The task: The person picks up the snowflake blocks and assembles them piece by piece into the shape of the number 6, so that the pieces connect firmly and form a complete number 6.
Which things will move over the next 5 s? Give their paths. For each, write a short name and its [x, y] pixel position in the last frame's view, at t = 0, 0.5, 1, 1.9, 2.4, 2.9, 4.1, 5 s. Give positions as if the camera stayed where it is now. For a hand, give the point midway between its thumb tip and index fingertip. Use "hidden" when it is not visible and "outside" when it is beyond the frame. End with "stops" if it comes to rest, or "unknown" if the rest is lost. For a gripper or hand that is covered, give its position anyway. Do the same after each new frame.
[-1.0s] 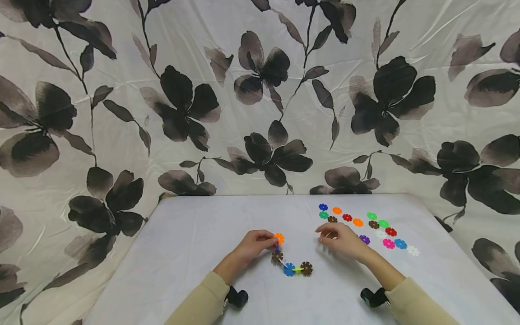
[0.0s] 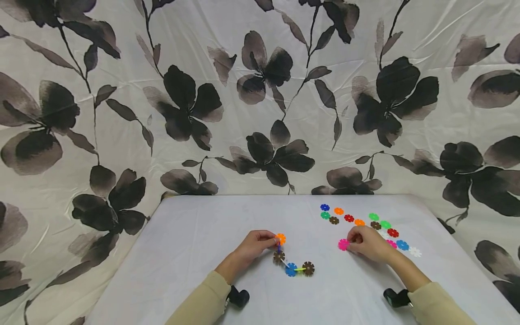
pink snowflake block: [344, 245] [324, 238] [301, 235] [288, 232] [285, 235] stops
right hand: [337, 244] [319, 237] [297, 233] [282, 227] [279, 231] [277, 232] [296, 235] [351, 248]

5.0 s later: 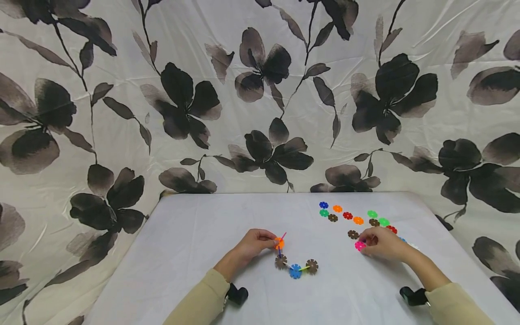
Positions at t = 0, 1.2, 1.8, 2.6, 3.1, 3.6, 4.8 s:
orange snowflake block: [279, 243] [280, 243] [279, 243] [278, 242] [279, 242] [279, 246] [276, 255]
pink snowflake block: [283, 237] [283, 236] [283, 237] [282, 236] [282, 237] [282, 240] [278, 247]
pink snowflake block: [361, 245] [353, 239] [320, 226] [293, 225] [288, 230] [287, 233] [280, 238]
right hand: [349, 246] [344, 237] [311, 223] [286, 223] [281, 228] [281, 230] [313, 227]

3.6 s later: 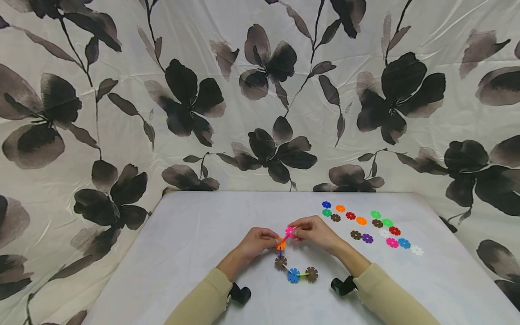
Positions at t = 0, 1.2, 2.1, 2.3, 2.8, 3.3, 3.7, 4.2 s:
purple snowflake block: [367, 238] hidden [368, 238] [369, 240] [349, 233] [322, 228] [303, 229] [292, 231]
right hand: [283, 229] [315, 226] [359, 236] [360, 236] [338, 229] [315, 225] [297, 226] [286, 227]

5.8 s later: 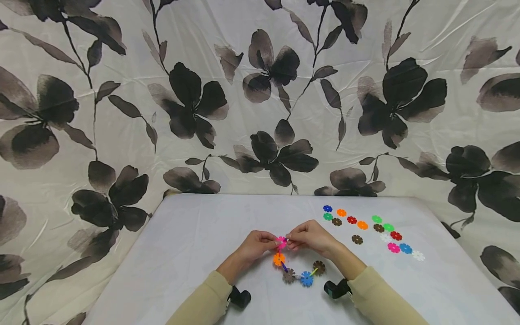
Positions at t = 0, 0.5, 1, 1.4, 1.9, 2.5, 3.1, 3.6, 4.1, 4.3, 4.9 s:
brown snowflake block: [357, 239] [357, 239] [357, 239] [357, 239] [357, 239] [354, 242] [328, 236] [306, 233] [296, 233] [294, 234] [291, 236]
right hand: [279, 236] [279, 236] [298, 232] [336, 233] [347, 239] [344, 238] [320, 232] [300, 229] [291, 229] [288, 230] [284, 231]

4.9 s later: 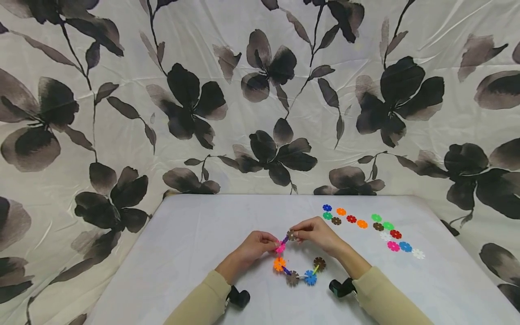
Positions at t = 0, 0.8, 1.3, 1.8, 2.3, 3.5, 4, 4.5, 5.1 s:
orange snowflake block: [279, 265] [283, 266] [282, 275] stops
pink snowflake block: [279, 256] [282, 258] [278, 266] stops
pink snowflake block: [280, 248] [282, 250] [275, 257] stops
purple snowflake block: [285, 240] [284, 242] [278, 248] stops
brown snowflake block: [291, 235] [288, 234] [282, 239] stops
brown snowflake block: [336, 220] [336, 220] [336, 220] [336, 220] [336, 220] [337, 223] [328, 227] [312, 232] [293, 238]
right hand: [284, 231] [281, 228] [273, 235] [288, 230] [325, 219] [330, 221] [321, 224] [305, 229] [288, 236]

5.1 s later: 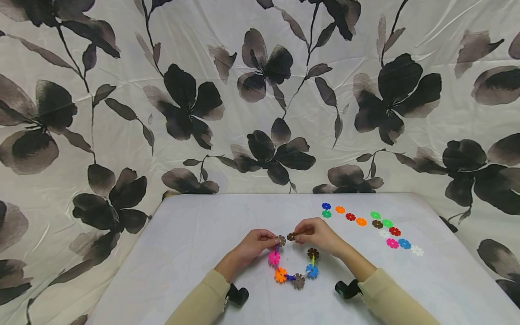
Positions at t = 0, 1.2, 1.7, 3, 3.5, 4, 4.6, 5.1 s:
orange snowflake block: [361, 221] [361, 221] [361, 221] [361, 221] [361, 221] [362, 221] [353, 224] [330, 225]
right hand: [287, 235] [280, 237] [275, 238] [364, 226] [353, 221] [354, 222] [345, 225] [323, 223]

